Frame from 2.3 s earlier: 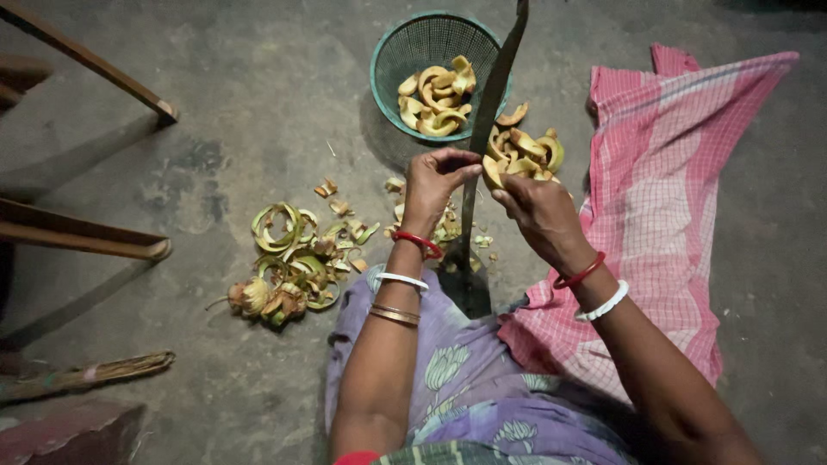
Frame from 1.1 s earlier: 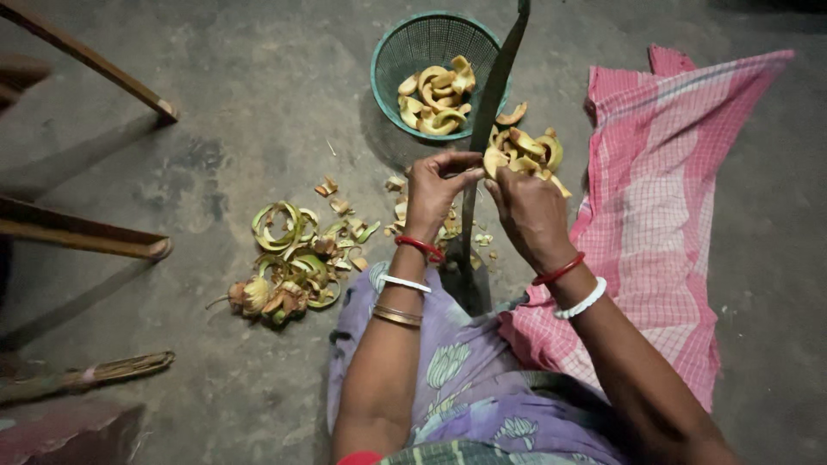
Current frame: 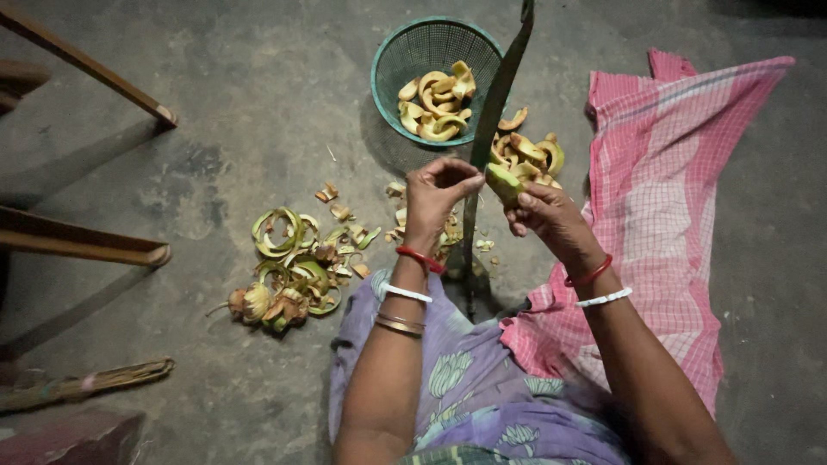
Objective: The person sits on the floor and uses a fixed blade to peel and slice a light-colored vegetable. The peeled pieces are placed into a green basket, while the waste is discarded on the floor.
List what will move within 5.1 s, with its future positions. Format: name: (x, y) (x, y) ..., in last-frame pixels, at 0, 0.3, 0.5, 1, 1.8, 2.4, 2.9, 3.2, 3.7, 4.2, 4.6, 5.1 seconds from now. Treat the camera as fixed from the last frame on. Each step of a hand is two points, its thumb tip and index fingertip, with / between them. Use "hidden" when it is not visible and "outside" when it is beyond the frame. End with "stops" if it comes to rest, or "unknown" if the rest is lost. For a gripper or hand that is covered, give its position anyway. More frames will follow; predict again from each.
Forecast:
right hand: (525, 195)/(507, 195) (516, 198)/(505, 202) (522, 190)/(508, 194) (505, 194)/(495, 196) (510, 187)/(498, 194) (509, 194)/(497, 198) (499, 185)/(493, 202) (492, 181)/(489, 196) (493, 180)/(489, 191) (529, 180)/(504, 180) (513, 189)/(495, 191) (508, 190)/(491, 197)

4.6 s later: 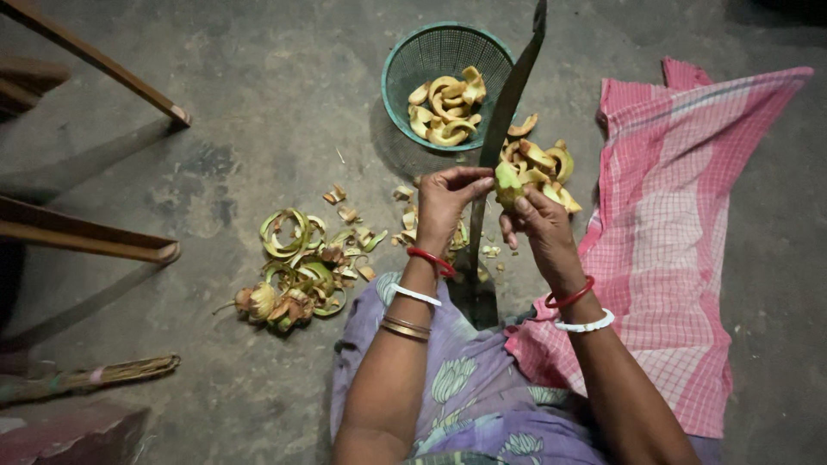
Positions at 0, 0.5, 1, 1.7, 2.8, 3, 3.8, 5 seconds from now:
left hand: (489, 182)/(490, 171) (489, 181)/(490, 173) (490, 178)/(489, 170) (490, 188)/(489, 174) (472, 203)/(461, 189) (484, 190)/(480, 183) (497, 194)/(498, 179) (495, 175)/(493, 163)
right hand: (521, 197)/(503, 198) (516, 197)/(499, 204) (507, 191)/(498, 200) (504, 192)/(496, 201) (511, 203)/(502, 207) (499, 207)/(501, 204) (525, 164)/(507, 163) (511, 138)/(501, 144)

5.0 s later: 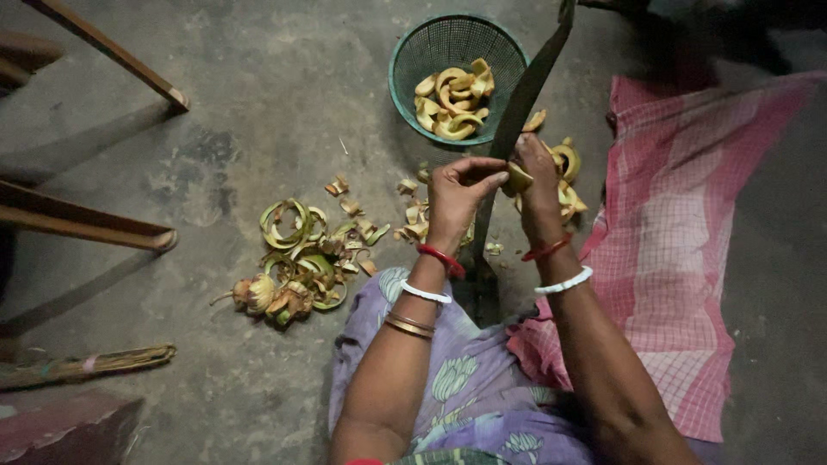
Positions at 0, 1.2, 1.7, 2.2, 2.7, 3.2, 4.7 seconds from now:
curved pale green vegetable slice: (517, 177) (512, 177) (513, 165) (511, 163) (510, 161) (511, 157) (516, 161)
left hand: (504, 176)/(503, 164) (519, 203)/(506, 168) (518, 186)/(502, 162) (517, 181)/(496, 164) (516, 181)/(498, 160) stops
right hand: (522, 139)/(511, 145) (520, 141)/(527, 130) (526, 125)/(529, 121) (513, 129)/(515, 123) (525, 132)/(524, 121) (519, 123)/(521, 117) (541, 126)/(543, 114)

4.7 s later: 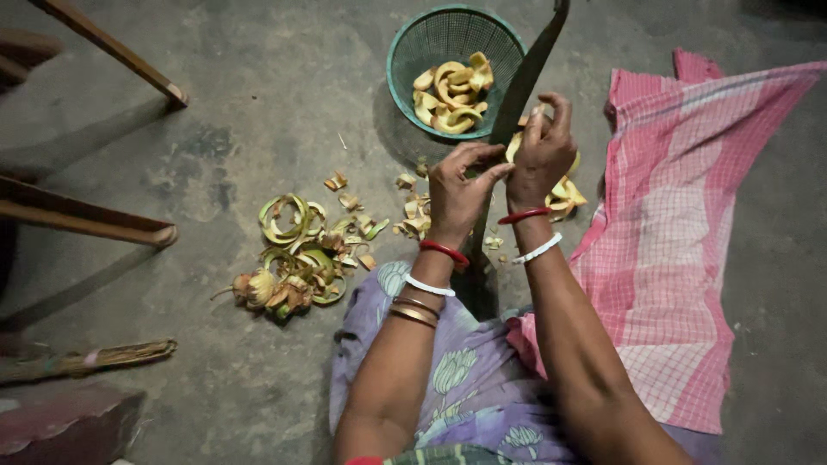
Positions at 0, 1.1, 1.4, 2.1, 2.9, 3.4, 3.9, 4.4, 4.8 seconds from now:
curved pale green vegetable slice: (514, 146) (514, 179) (509, 181) (525, 169) (520, 150) stops
left hand: (508, 165)/(498, 147) (507, 179)/(501, 166) (489, 171)/(490, 173) (508, 187)/(506, 170) (503, 169)/(502, 159) stops
right hand: (539, 111)/(542, 99) (535, 162)/(515, 170) (526, 177)/(517, 165) (567, 120)/(530, 126) (549, 113)/(524, 136) (546, 109)/(526, 134) (540, 109)/(519, 127) (545, 108)/(523, 141) (551, 113)/(523, 136)

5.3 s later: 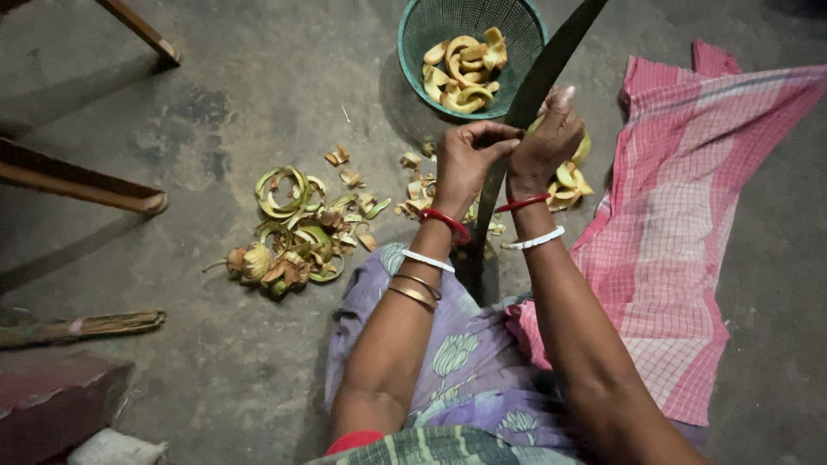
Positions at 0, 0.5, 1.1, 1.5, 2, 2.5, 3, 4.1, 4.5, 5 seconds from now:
curved pale green vegetable slice: (536, 127) (542, 137) (540, 132) (545, 130) (542, 134) (544, 143) (534, 151) (528, 161) (525, 164) (522, 158)
left hand: (515, 144)/(517, 134) (502, 145)/(511, 140) (517, 152)/(518, 142) (517, 150)/(518, 137) (518, 152)/(518, 137) (510, 164)/(506, 164) (512, 159)/(515, 144) (513, 149)/(512, 145) (513, 164)/(513, 146) (513, 156)/(511, 146)
right hand: (571, 92)/(538, 114) (582, 97)/(553, 116) (580, 94)/(553, 117) (596, 98)/(555, 117) (589, 109)/(554, 129) (582, 105)/(555, 124) (572, 131)/(550, 132) (537, 175)/(535, 164) (528, 178)/(533, 166) (519, 161)/(521, 158)

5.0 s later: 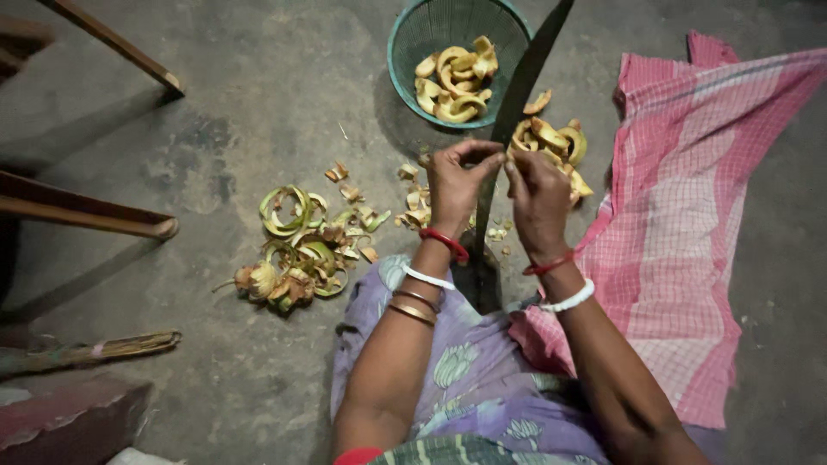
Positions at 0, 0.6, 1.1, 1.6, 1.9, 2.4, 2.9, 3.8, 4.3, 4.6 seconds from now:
curved pale green vegetable slice: (513, 158) (522, 161) (516, 161) (512, 154) (523, 153) (525, 72) (466, 93) stops
left hand: (502, 157)/(500, 147) (507, 162)/(504, 151) (502, 160)/(503, 148) (499, 154)/(499, 145) (499, 163)/(499, 154) (454, 202)/(445, 195) (456, 193)/(442, 187) (460, 227)/(461, 221) (472, 234)/(464, 223) (437, 164)/(438, 148)
right hand: (508, 162)/(510, 158) (527, 171)/(525, 156) (515, 168)/(513, 163) (515, 166)/(513, 161) (542, 155)/(528, 147) (551, 61)/(545, 27) (503, 220)/(503, 202) (505, 245)/(491, 231) (503, 242)/(490, 228) (517, 254)/(507, 253)

